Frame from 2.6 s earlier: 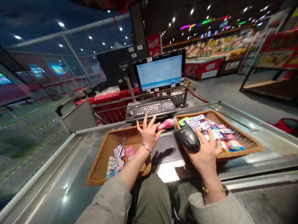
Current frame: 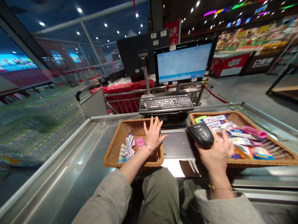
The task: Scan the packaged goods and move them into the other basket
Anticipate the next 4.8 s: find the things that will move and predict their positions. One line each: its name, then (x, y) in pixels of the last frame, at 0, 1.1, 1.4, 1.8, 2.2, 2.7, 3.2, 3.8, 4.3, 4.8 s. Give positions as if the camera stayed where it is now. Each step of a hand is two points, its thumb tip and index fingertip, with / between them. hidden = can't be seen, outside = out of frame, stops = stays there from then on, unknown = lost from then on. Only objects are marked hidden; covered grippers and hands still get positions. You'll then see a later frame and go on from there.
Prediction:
black handheld barcode scanner: (201, 134) (185, 135) (185, 135) (187, 136) (187, 135) (188, 136) stops
small white and red egg-shaped candy: hidden (142, 157) (142, 157) (142, 155) (145, 153) (149, 151) (145, 149) (144, 151) (146, 144) (150, 132)
left hand: (167, 135)/(162, 121) (142, 159)/(147, 154) (142, 155)/(145, 153) (143, 156)/(146, 150) (144, 147)/(144, 147) (148, 155)/(151, 148) (143, 152)/(144, 145) (144, 158)/(143, 148) (145, 151)/(146, 141) (151, 139)/(149, 130)
right hand: (196, 139)/(204, 131) (183, 140)/(187, 132) (183, 141)/(188, 132) (184, 140)/(189, 133) (186, 141)/(190, 133) (186, 140)/(191, 133) (187, 141)/(192, 133) (188, 141)/(193, 133) (188, 141)/(192, 135) (188, 141)/(191, 136)

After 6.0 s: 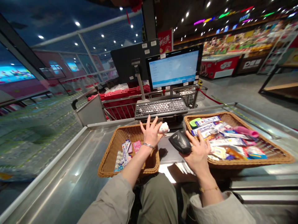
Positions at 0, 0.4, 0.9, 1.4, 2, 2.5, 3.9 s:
small white and red egg-shaped candy: (164, 128) (165, 128) (165, 128) (165, 129) (162, 128) (165, 127) (210, 123)
left hand: (163, 133)/(162, 123) (164, 134)/(163, 124) (165, 133)/(164, 124) (164, 133)/(164, 124) (160, 133)/(161, 123) (163, 132)/(164, 123) (206, 129)/(209, 118)

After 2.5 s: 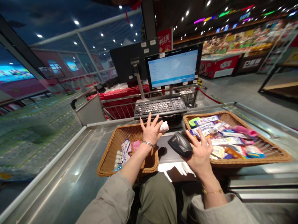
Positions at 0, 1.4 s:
small white and red egg-shaped candy: (164, 127) (209, 122)
left hand: (162, 132)/(163, 122) (205, 128)/(207, 117)

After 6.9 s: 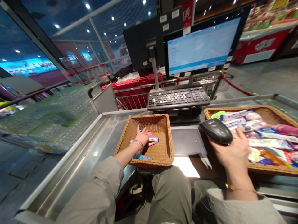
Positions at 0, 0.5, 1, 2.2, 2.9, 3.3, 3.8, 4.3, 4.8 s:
black handheld barcode scanner: hidden (202, 133) (195, 134) (193, 136) (219, 133) (255, 135) (293, 143) outside (297, 144)
white and purple candy stick pack: (153, 139) (157, 126) (161, 119) (174, 116) (190, 114) (208, 113) (231, 114) (252, 111) (247, 113)
left hand: (147, 137)/(148, 138) (150, 128)/(151, 128) (154, 123)/(155, 121) (167, 120)/(167, 118) (179, 118)/(180, 115) (197, 117)/(198, 114) (218, 117)/(219, 115) (234, 114)/(235, 112) (234, 122)/(239, 107)

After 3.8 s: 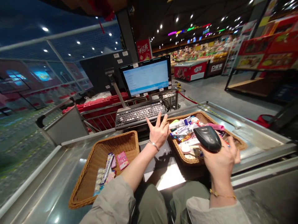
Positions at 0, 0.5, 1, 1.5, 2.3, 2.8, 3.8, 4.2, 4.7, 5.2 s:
black handheld barcode scanner: (208, 138) (216, 139) (211, 138) (198, 138) (153, 147) (149, 148) stops
white and purple candy stick pack: (176, 124) (188, 120) (186, 121) hidden hidden hidden hidden hidden hidden hidden
white and purple candy stick pack: (108, 166) (108, 166) (108, 166) (108, 166) (108, 166) (108, 166) (125, 156) (127, 156) (127, 156) (124, 146)
left hand: (169, 128)/(170, 126) (179, 123)/(180, 121) (181, 129)/(181, 118) (162, 141)/(159, 127) (112, 157)/(113, 147) (115, 160)/(115, 162) (120, 163)/(120, 158) (127, 161)/(125, 158) (123, 158)/(122, 159) (118, 149)/(122, 146)
right hand: (200, 141)/(214, 133) (207, 141)/(219, 138) (203, 141)/(215, 136) (190, 142)/(201, 135) (150, 152)/(155, 142) (147, 153)/(150, 144) (149, 153)/(152, 144) (149, 153)/(152, 145) (150, 153)/(153, 146) (150, 154)/(152, 148)

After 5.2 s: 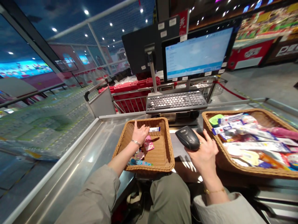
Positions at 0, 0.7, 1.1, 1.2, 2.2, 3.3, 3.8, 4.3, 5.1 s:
black handheld barcode scanner: (188, 138) (184, 139) (185, 139) (186, 139) (190, 139) (237, 141) (268, 145) outside (254, 137)
white and purple candy stick pack: (154, 129) (164, 122) (168, 121) (168, 121) (174, 121) (205, 114) (228, 114) (252, 113) (245, 117)
left hand: (147, 130)/(150, 129) (157, 125)/(159, 122) (161, 124)/(163, 121) (161, 124)/(163, 121) (166, 124)/(168, 121) (192, 118)/(194, 114) (210, 116)/(213, 113) (230, 116)/(235, 112) (199, 126)/(201, 119)
right hand: (187, 144)/(188, 138) (185, 146)/(185, 141) (186, 145)/(186, 139) (187, 145)/(186, 139) (192, 145)/(192, 139) (229, 145)/(241, 137) (256, 148)/(276, 143) (278, 152)/(296, 153) (243, 144)/(257, 137)

